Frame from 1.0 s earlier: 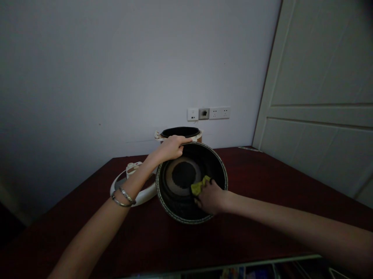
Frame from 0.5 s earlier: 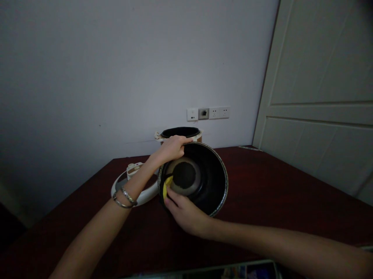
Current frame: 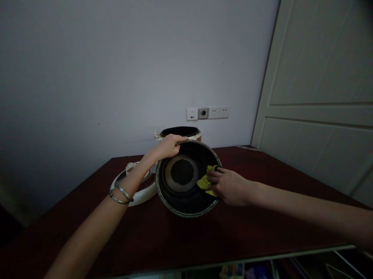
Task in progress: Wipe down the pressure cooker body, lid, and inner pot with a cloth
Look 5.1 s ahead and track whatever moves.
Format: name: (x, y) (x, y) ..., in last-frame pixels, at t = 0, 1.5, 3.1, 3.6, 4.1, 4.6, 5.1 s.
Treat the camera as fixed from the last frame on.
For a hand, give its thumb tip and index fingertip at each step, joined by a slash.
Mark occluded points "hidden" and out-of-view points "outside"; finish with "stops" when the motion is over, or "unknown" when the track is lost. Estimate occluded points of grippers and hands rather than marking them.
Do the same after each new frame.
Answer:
yellow and gray cloth: (209, 181) (179, 197) (197, 189) (180, 192) (211, 178) (178, 204) (202, 203)
left hand: (179, 146)/(190, 139) (167, 158)/(166, 156) (183, 148)/(197, 141) unknown
right hand: (214, 195)/(210, 191) (189, 212)/(176, 200) (189, 207)/(190, 197) (180, 210)/(174, 196) (206, 205)/(208, 189) (184, 238)/(174, 202) (208, 223)/(203, 199)

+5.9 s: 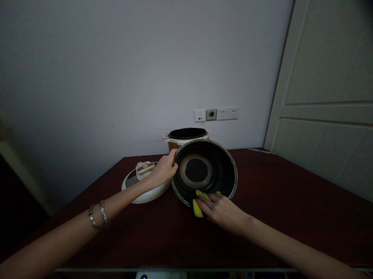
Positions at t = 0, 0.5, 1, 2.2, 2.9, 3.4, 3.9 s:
yellow and gray cloth: (202, 204) (195, 207) (182, 204) (179, 186) (194, 195) (198, 204) (214, 192)
left hand: (175, 163)/(180, 152) (179, 160)/(183, 150) (185, 155)/(195, 146) (198, 153)/(205, 145) stops
right hand: (206, 208)/(196, 201) (200, 215)/(188, 203) (180, 206)/(175, 198) (176, 185)/(173, 179) (191, 207)/(189, 196) (201, 224)/(194, 200) (218, 200)/(210, 194)

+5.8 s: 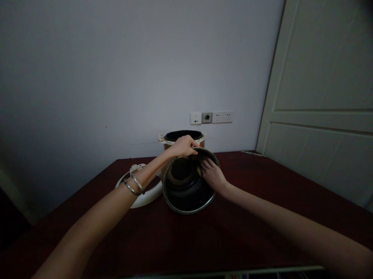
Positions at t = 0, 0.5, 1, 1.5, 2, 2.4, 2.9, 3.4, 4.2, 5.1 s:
yellow and gray cloth: (200, 167) (184, 191) (185, 195) (202, 160) (172, 194) (171, 190) (205, 172) (207, 179) (207, 189) (188, 201)
left hand: (196, 153)/(201, 150) (197, 152)/(199, 148) (195, 151)/(197, 148) (195, 153)/(197, 149) (197, 152)/(197, 149) (194, 151)/(193, 146) (187, 153)/(195, 148) (190, 155)/(198, 153) (165, 168)/(165, 162) (182, 149)/(186, 144)
right hand: (202, 175)/(197, 168) (182, 197)/(179, 194) (184, 199)/(180, 199) (210, 171)/(201, 167) (171, 185)/(163, 193) (173, 163)/(166, 167) (211, 183)/(202, 178) (213, 190)/(205, 184) (211, 197)/(205, 193) (187, 213)/(181, 204)

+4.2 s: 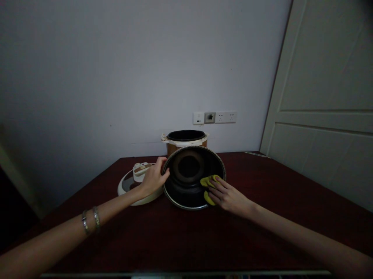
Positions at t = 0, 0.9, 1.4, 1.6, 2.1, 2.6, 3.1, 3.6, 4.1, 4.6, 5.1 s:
yellow and gray cloth: (209, 189) (190, 200) (202, 187) (203, 159) (183, 191) (191, 192) (208, 178) (189, 202) (185, 196) (179, 193) (188, 195)
left hand: (169, 168)/(168, 161) (185, 149)/(190, 144) (196, 151)/(198, 149) (197, 152)/(200, 151) (202, 153)/(203, 151) (200, 153)/(200, 151) (199, 151)/(199, 150) (201, 152)/(201, 149) (187, 157)/(184, 140) (182, 154)/(188, 147) (193, 150)/(202, 145)
right hand: (214, 197)/(208, 194) (190, 213)/(184, 203) (202, 189)/(201, 187) (207, 170)/(201, 168) (181, 196)/(179, 190) (191, 200)/(187, 196) (213, 188)/(206, 181) (192, 218)/(183, 202) (188, 208)/(180, 196) (174, 207)/(174, 192) (189, 198)/(183, 199)

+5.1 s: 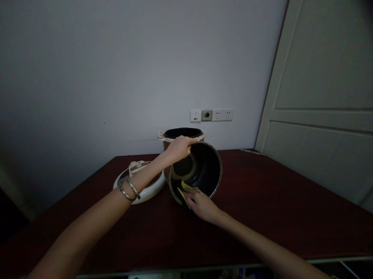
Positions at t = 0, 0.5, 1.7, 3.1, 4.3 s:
yellow and gray cloth: (185, 193) (207, 156) (201, 162) (195, 173) (210, 172)
left hand: (191, 147)/(199, 142) (191, 148)/(200, 144) (188, 149)/(195, 143) (193, 150)/(198, 144) (177, 154)/(178, 150)
right hand: (186, 196)/(180, 196) (215, 165)/(204, 164) (201, 170)/(198, 165) (195, 178)/(196, 169) (212, 181)/(213, 176)

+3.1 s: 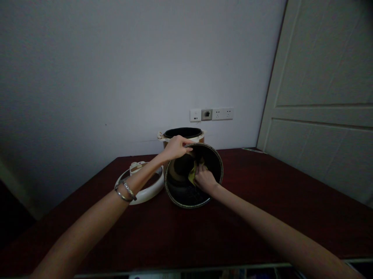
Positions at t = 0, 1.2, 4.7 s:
yellow and gray cloth: (195, 173) (209, 172) (183, 184)
left hand: (192, 150)/(197, 144) (176, 154)/(177, 151) (168, 154)/(170, 156)
right hand: (195, 178)/(196, 169) (211, 182)/(212, 176) (187, 230)/(173, 193)

